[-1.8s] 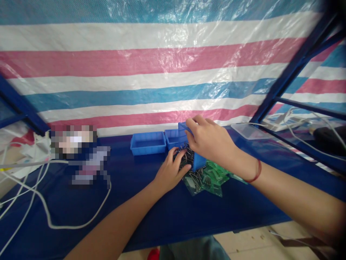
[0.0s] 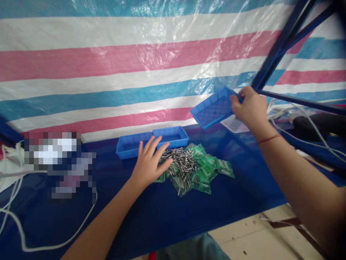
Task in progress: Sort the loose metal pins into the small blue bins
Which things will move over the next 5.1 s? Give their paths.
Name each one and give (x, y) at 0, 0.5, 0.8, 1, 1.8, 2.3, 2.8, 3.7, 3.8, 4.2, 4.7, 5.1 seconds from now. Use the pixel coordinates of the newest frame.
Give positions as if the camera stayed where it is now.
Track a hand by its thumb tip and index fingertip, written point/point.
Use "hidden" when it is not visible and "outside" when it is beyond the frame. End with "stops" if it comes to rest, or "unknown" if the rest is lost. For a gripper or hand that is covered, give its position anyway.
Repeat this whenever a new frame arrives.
small blue plastic bin: (215, 108) (206, 124) (201, 132) (201, 131) (207, 129) (207, 129) (207, 131) stops
pile of loose metal pins: (181, 163) (181, 163) (181, 163) (181, 163) (181, 163) (181, 163) (181, 163) (188, 164) (189, 165) (190, 165) (185, 174) (189, 173)
heap of green plastic packets: (200, 171) (200, 171) (200, 171) (200, 171) (200, 171) (200, 171) (200, 171) (202, 175) (203, 176) (205, 176) (200, 181) (205, 180)
left hand: (170, 161)/(169, 145) (153, 149)/(152, 146) (156, 147)/(155, 140) (158, 146)/(159, 140) (157, 152)/(155, 151) (157, 152)/(156, 148) (160, 154)/(163, 147) (196, 195)/(189, 164) (198, 192)/(190, 163) (197, 187)/(186, 159) (188, 175)/(173, 150) (185, 157)/(180, 155)

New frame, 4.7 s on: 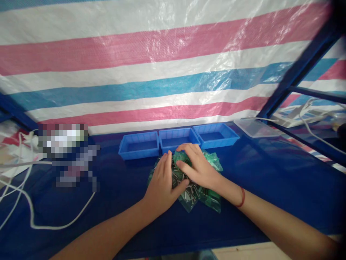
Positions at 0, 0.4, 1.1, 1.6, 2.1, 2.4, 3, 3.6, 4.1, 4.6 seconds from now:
small green plastic packet: (181, 157) (182, 153) (177, 152) (174, 147) (175, 149) (167, 145) (155, 146) (144, 148) stops
small green plastic packet: hidden hidden hidden hidden hidden (182, 161) (181, 161) (183, 159) (179, 150) (178, 152)
left hand: (186, 181)/(173, 153) (184, 161)/(180, 158) (168, 151)/(169, 156) (165, 148)/(168, 147) (168, 153)/(169, 150) (156, 145)/(157, 145) (155, 150)/(156, 151) (172, 160)/(171, 153) (170, 157)/(171, 152) (171, 156)/(172, 161)
right hand: (180, 163)/(176, 153) (188, 149)/(188, 145) (184, 150)/(185, 154) (188, 144)/(182, 147) (183, 152)/(183, 145) (186, 149)/(184, 146) (182, 172)/(179, 155) (190, 165)/(185, 162) (191, 153)/(189, 153) (188, 154)/(187, 157)

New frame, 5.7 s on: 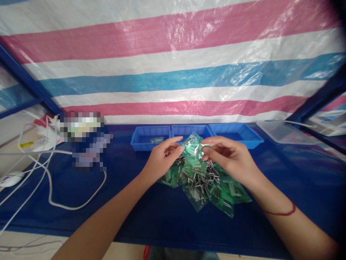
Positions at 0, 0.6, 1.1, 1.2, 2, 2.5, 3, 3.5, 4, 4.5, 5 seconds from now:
small green plastic packet: (193, 147) (153, 128) (150, 132) (150, 133) (146, 139) (146, 139) (146, 139) (146, 139) (146, 139) hidden hidden
small green plastic packet: hidden (194, 165) (194, 167) (194, 167) (191, 149) (192, 147) (192, 146) (191, 145) (186, 139) (154, 140) (154, 140)
left hand: (183, 149)/(184, 142) (147, 128)/(146, 124) (154, 136)/(154, 133) (160, 137)/(161, 136) (187, 154)/(182, 160) (183, 150)/(185, 151) (183, 150)/(185, 151) (181, 146)/(183, 147) (173, 142)/(174, 136) (152, 134)/(153, 131) (166, 179)/(157, 172)
right hand: (204, 151)/(201, 144) (200, 158)/(197, 158) (205, 176)/(196, 166) (205, 174)/(195, 166) (203, 152)/(199, 151) (205, 148)/(204, 152) (204, 148)/(203, 151) (208, 144)/(203, 146) (205, 147)/(206, 139) (198, 158)/(197, 160) (193, 165)/(192, 168)

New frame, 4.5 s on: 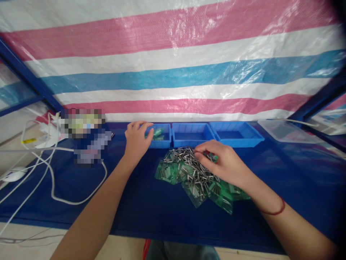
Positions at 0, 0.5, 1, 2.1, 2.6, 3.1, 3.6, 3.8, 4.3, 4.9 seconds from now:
single metal pin: hidden hidden hidden (165, 232) (161, 239) (180, 162) hidden hidden hidden hidden
left hand: (152, 131)/(153, 128) (166, 176)/(156, 169) (165, 164)/(162, 163) (169, 175)/(169, 163) (169, 174)/(169, 163) (169, 173)/(171, 165) (170, 173)/(170, 167) (170, 173)/(172, 167) (171, 171)/(174, 165) (172, 171)/(170, 168)
right hand: (198, 155)/(196, 157) (193, 162)/(191, 165) (193, 162)/(191, 165) (171, 241)/(154, 215) (165, 240)/(158, 235) (185, 167)/(179, 165) (185, 166)/(182, 166) (185, 167)/(182, 167) stops

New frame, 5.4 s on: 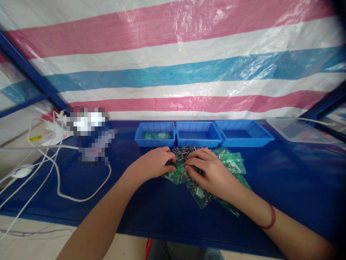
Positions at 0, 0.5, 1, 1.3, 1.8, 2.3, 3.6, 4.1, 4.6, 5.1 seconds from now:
small green plastic packet: (174, 174) (172, 177) (172, 170) (172, 164) (180, 152) (192, 147) (163, 123) (160, 129) (157, 135) (157, 135)
small green plastic packet: hidden hidden hidden hidden hidden hidden (187, 171) (185, 170) (194, 157) (195, 150)
left hand: (176, 170)/(174, 167) (175, 175)/(170, 171) (174, 167)/(171, 165) (175, 163)/(175, 161) (181, 149)/(180, 149) (189, 150)/(189, 147) (158, 127)/(157, 121) (174, 139)/(175, 138) (195, 161)/(193, 157) (192, 154)/(189, 156)
right hand: (189, 167)/(185, 169) (189, 167)/(186, 169) (189, 167)/(185, 167) (188, 169)/(185, 165) (187, 168)/(187, 167) (201, 152)/(199, 161) (200, 155)/(196, 149) (187, 178)/(188, 174) (203, 154)/(198, 154) (204, 149)/(202, 150)

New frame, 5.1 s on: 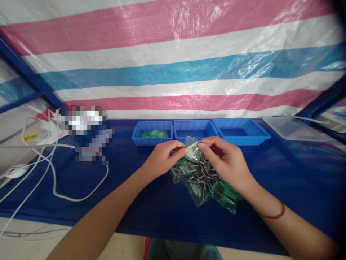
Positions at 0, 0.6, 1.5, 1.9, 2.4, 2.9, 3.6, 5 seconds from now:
small green plastic packet: (191, 149) (190, 140) (157, 126) (152, 134) stops
small green plastic packet: (182, 171) (182, 171) (179, 173) (177, 173) (176, 170) (189, 154) (189, 155) (190, 145)
left hand: (189, 152)/(186, 155) (182, 143)/(181, 142) (152, 127)/(151, 119) (164, 135)/(166, 130) (173, 141)/(176, 141) (185, 148)/(187, 150) (188, 154)/(188, 153) (181, 142)/(185, 140)
right hand: (201, 147)/(199, 148) (202, 143)/(198, 147) (180, 184)/(178, 171) (180, 180)/(175, 176) (182, 174)/(176, 173) (196, 155)/(190, 149) (196, 155)/(189, 150) (202, 143)/(197, 142)

